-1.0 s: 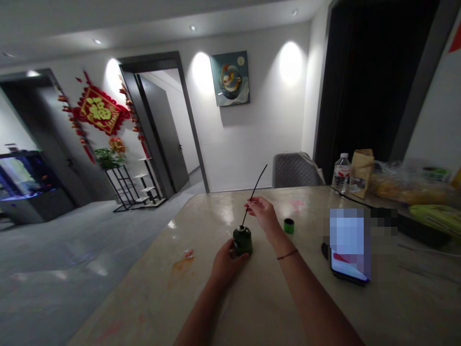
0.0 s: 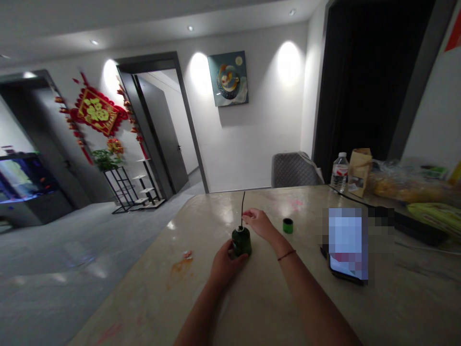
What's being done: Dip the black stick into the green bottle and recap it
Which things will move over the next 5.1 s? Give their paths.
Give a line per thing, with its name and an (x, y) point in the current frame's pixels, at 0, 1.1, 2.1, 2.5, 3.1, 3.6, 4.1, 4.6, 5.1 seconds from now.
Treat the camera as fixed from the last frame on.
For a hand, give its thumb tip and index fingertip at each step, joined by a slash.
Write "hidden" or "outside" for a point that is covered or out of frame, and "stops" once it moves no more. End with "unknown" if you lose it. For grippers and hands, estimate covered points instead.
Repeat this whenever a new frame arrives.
dark green bottle: (241, 241) (239, 233) (244, 221) (243, 222) (241, 223) (241, 224) (241, 224) (241, 224) (236, 224)
thin black stick: (242, 211) (240, 210) (247, 198) (248, 200) (245, 204) (242, 206) (242, 207) (232, 205) (227, 203)
left hand: (245, 255)/(238, 240) (239, 253)/(233, 235) (234, 249)/(234, 244) (233, 250)/(235, 246) (233, 245)/(235, 246) stops
right hand: (242, 217)/(241, 217) (233, 244)/(238, 228) (243, 232)/(247, 216) (239, 234)/(246, 220) (238, 238)/(246, 218) (240, 237)/(246, 218) (240, 236)/(245, 222) (239, 237)/(245, 222) (244, 234)/(245, 219)

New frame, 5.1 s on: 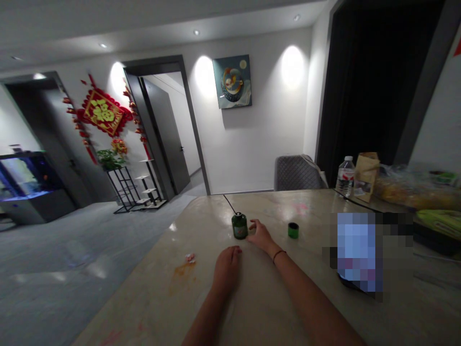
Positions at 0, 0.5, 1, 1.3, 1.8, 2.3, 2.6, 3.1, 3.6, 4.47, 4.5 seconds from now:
dark green bottle: (240, 227) (238, 227) (246, 222) stops
thin black stick: (231, 206) (228, 205) (237, 200) stops
left hand: (236, 250)/(241, 251) (237, 250)/(242, 252) (238, 251)/(242, 252) (236, 253)/(240, 252) (236, 255)/(240, 252) (237, 255)/(239, 231) (237, 260)/(245, 235) (235, 260)/(239, 269) stops
right hand: (249, 238)/(249, 222) (237, 240)/(245, 223) (244, 231)/(248, 223) (249, 230)/(259, 214) (252, 233)/(260, 215) (283, 242)/(264, 225) (285, 247)/(264, 232) (286, 250)/(284, 253) (281, 224)/(282, 216) (271, 232)/(271, 232) (271, 232)/(272, 232)

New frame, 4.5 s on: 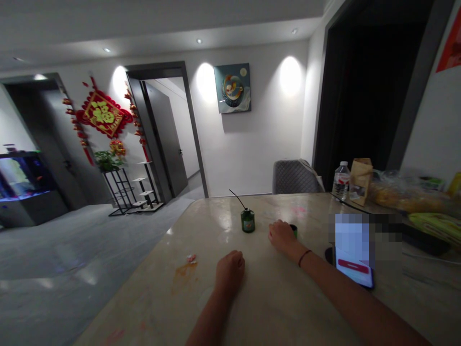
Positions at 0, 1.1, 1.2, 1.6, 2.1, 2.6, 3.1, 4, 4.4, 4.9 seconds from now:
dark green bottle: (248, 222) (248, 222) (248, 222) (248, 222) (248, 222) (248, 222) (248, 224) (254, 250) stops
thin black stick: (240, 200) (239, 200) (240, 200) (260, 185) (270, 212) (284, 251) stops
shiny green cap: (294, 231) (294, 231) (294, 231) (294, 231) (294, 231) (294, 231) (294, 231) (294, 231) (288, 232) (253, 226)
white stick: hidden hidden hidden (256, 200) (268, 227) (281, 257) stops
left hand: (238, 261)/(241, 268) (238, 262)/(241, 268) (238, 262)/(241, 268) (238, 262)/(241, 269) (239, 262)/(242, 268) (239, 261)/(242, 268) (238, 261)/(241, 268) (239, 261)/(241, 268) (238, 260)/(240, 268) (243, 250)/(240, 255)
right hand: (271, 233)/(272, 233) (244, 207)/(244, 209) (244, 208)/(244, 209) (261, 189)/(261, 191) unknown

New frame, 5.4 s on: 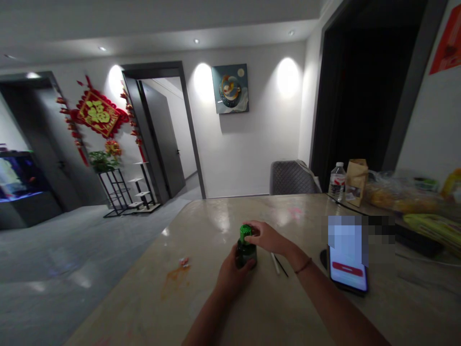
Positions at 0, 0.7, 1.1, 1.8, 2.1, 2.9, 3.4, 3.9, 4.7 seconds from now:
dark green bottle: (246, 253) (248, 255) (249, 253) (249, 253) (249, 254) (248, 252) (245, 242) stops
thin black stick: (279, 261) (279, 261) (279, 261) (279, 261) (279, 261) (279, 261) (274, 249) (269, 247) (271, 244)
shiny green cap: (246, 234) (249, 235) (249, 234) (249, 235) (248, 236) (248, 235) (244, 226) stops
white stick: (275, 263) (275, 263) (275, 263) (275, 263) (275, 263) (275, 263) (274, 252) (264, 241) (268, 236)
left hand: (253, 261)/(244, 242) (255, 262)/(245, 243) (255, 262)/(246, 243) (254, 262)/(246, 243) (254, 262)/(246, 243) (251, 260)/(241, 243) (246, 261)/(246, 262) (248, 265)/(249, 259) (248, 263)/(250, 259)
right hand: (246, 240)/(241, 225) (252, 246)/(248, 223) (252, 228)/(256, 211) (254, 221)/(261, 215) (250, 224)/(261, 212) (247, 242)/(247, 226) (274, 252)/(272, 250) (269, 249)/(268, 246) (267, 241)/(269, 241)

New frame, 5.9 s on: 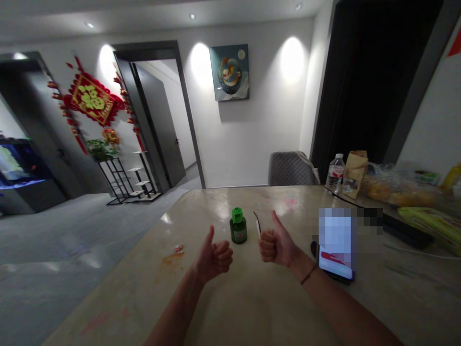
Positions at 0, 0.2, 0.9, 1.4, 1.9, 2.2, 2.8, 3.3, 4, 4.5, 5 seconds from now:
dark green bottle: (238, 231) (238, 231) (238, 231) (238, 232) (239, 234) (240, 239) (239, 248) (241, 239) (238, 237) (234, 229) (235, 235)
shiny green cap: (237, 214) (237, 214) (237, 214) (237, 214) (238, 216) (239, 220) (238, 230) (242, 219) (240, 215) (237, 211) (238, 223)
left hand: (217, 230)/(219, 255) (213, 229)/(217, 261) (217, 239)/(214, 252) (216, 239)/(212, 252) (216, 239)/(213, 253) (219, 241)/(216, 254) (224, 246)/(225, 254) (220, 247)/(226, 243) (238, 250)/(230, 218) (248, 233)/(228, 218) (245, 240)/(234, 231)
right hand: (258, 228)/(273, 242) (269, 220)/(272, 246) (240, 217)/(246, 217) (229, 220)/(238, 212) (231, 225)/(235, 222) (231, 232)/(236, 228) (240, 262)/(235, 237) (240, 252)/(235, 229) (236, 249)/(230, 230) (228, 220)/(234, 233) (235, 218)/(245, 219)

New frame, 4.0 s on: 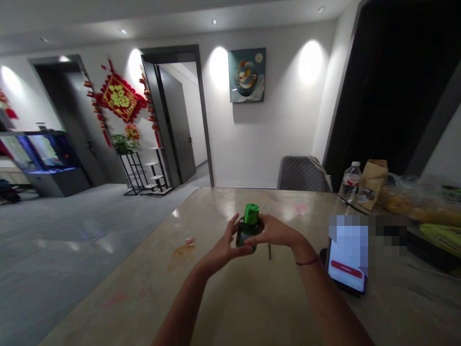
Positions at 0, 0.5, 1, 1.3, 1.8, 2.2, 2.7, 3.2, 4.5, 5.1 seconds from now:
shiny green cap: (251, 213) (249, 210) (249, 221) (250, 224) stops
left hand: (248, 247)/(242, 215) (258, 232)/(239, 215) (255, 238)/(244, 228) (255, 243)/(245, 233) (253, 244)/(244, 233) (253, 246)/(245, 232) (257, 246)/(248, 235) (253, 245)/(245, 235) (256, 245)/(245, 235) (257, 244)/(245, 235)
right hand: (247, 245)/(241, 227) (241, 217)/(245, 230) (247, 216)/(256, 218) (245, 220)/(256, 222) (247, 221)/(250, 221) (250, 224)/(249, 223) (252, 223)/(247, 220) (251, 210)/(259, 221) (254, 221)/(253, 218) (251, 219)/(252, 215)

